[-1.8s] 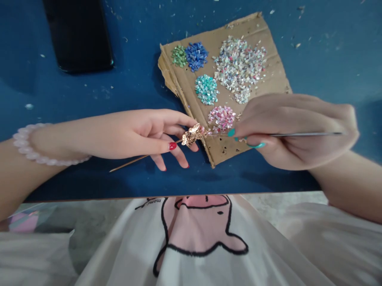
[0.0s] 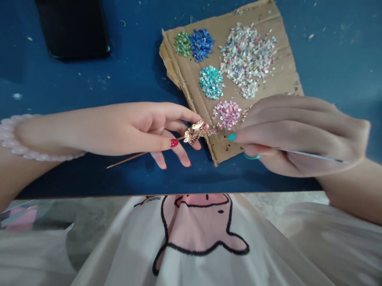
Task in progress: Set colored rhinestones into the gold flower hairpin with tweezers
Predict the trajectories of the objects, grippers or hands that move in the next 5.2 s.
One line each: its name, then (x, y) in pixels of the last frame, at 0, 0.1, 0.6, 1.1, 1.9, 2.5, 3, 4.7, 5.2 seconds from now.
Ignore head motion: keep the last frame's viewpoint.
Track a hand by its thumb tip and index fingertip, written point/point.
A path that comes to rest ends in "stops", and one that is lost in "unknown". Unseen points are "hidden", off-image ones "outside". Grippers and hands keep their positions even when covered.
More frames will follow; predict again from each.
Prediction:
gold flower hairpin: (189, 136) (190, 136) (190, 135) (191, 132) (177, 65) (187, 98) (192, 112) (187, 80) (183, 82)
metal tweezers: (283, 150) (282, 151) (282, 153) (358, 99) (225, 152) (220, 112) (209, 126) hidden hidden
left hand: (174, 124)/(190, 115) (175, 128)/(196, 121) (178, 115)/(195, 112) (182, 152)/(213, 119) (183, 91)/(196, 51) (189, 115)/(192, 95) (187, 132)/(196, 108) (176, 91)/(192, 72) (173, 92)/(185, 75)
right hand: (237, 148)/(233, 140) (237, 147)/(233, 140) (233, 149)/(233, 140) (309, 113)/(253, 107) (203, 164)/(213, 160) (218, 134)/(208, 128) (205, 143)/(195, 139) unknown

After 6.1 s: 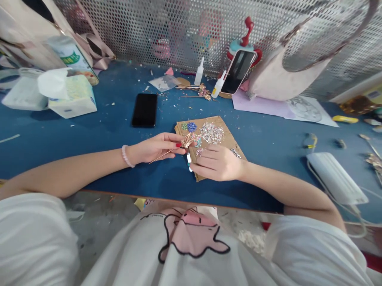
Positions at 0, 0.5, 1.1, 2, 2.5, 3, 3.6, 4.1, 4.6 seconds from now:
gold flower hairpin: (185, 142) (181, 132) (182, 140) (184, 145) (185, 147) stops
metal tweezers: (189, 160) (216, 126) (237, 122) (239, 126) (221, 140) (217, 147) stops
left hand: (181, 148)/(186, 141) (176, 138)/(183, 132) (181, 144)/(185, 138) (184, 149)/(189, 144) (185, 153)/(188, 146) stops
right hand: (193, 165)/(191, 167) (226, 121)/(223, 120) (240, 118)/(240, 116) (232, 129)/(233, 130) (218, 145)/(219, 146) (210, 153)/(210, 155) (210, 151)/(211, 154) (211, 150)/(213, 154) (211, 148)/(213, 153)

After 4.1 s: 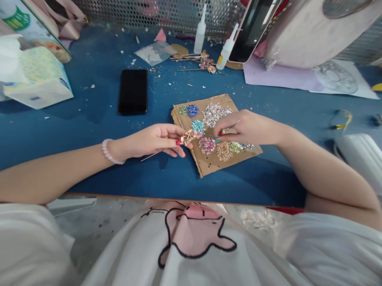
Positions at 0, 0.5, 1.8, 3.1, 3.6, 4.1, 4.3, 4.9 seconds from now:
metal tweezers: (226, 132) (225, 131) (225, 135) (219, 150) (220, 146) stops
right hand: (216, 138)/(218, 142) (216, 136)/(218, 141) (215, 139)/(216, 144) (205, 149)/(205, 154) stops

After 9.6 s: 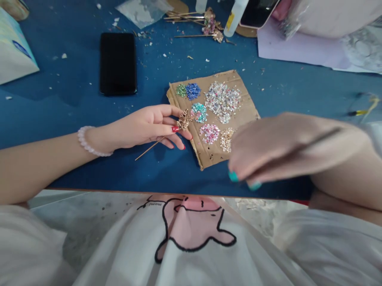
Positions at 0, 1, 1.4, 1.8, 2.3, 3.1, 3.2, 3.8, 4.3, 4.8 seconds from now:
gold flower hairpin: (182, 123) (182, 125) (182, 126) (182, 125) (182, 125) (182, 125) (182, 125) (182, 126) (183, 126) (185, 130)
metal tweezers: (292, 153) (234, 120) stops
left hand: (180, 130)/(188, 121) (180, 130)/(189, 120) (181, 132)/(185, 122) (179, 130)/(188, 121) (179, 131)/(187, 122) (180, 132)/(187, 123) (179, 132)/(186, 123) (179, 133)/(185, 123) (180, 133)/(185, 125) (180, 137)/(179, 134)
right hand: (238, 178)/(227, 173) (217, 128)/(217, 134) (220, 129)/(220, 135) (218, 128)/(217, 133) (218, 126)/(216, 132) stops

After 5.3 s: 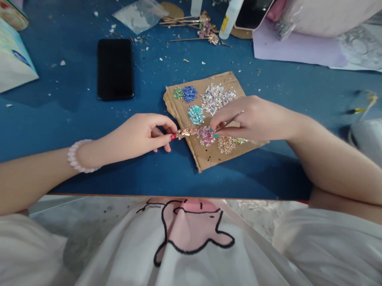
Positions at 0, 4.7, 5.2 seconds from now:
left hand: (176, 138)/(176, 137) (161, 250)/(186, 250) unknown

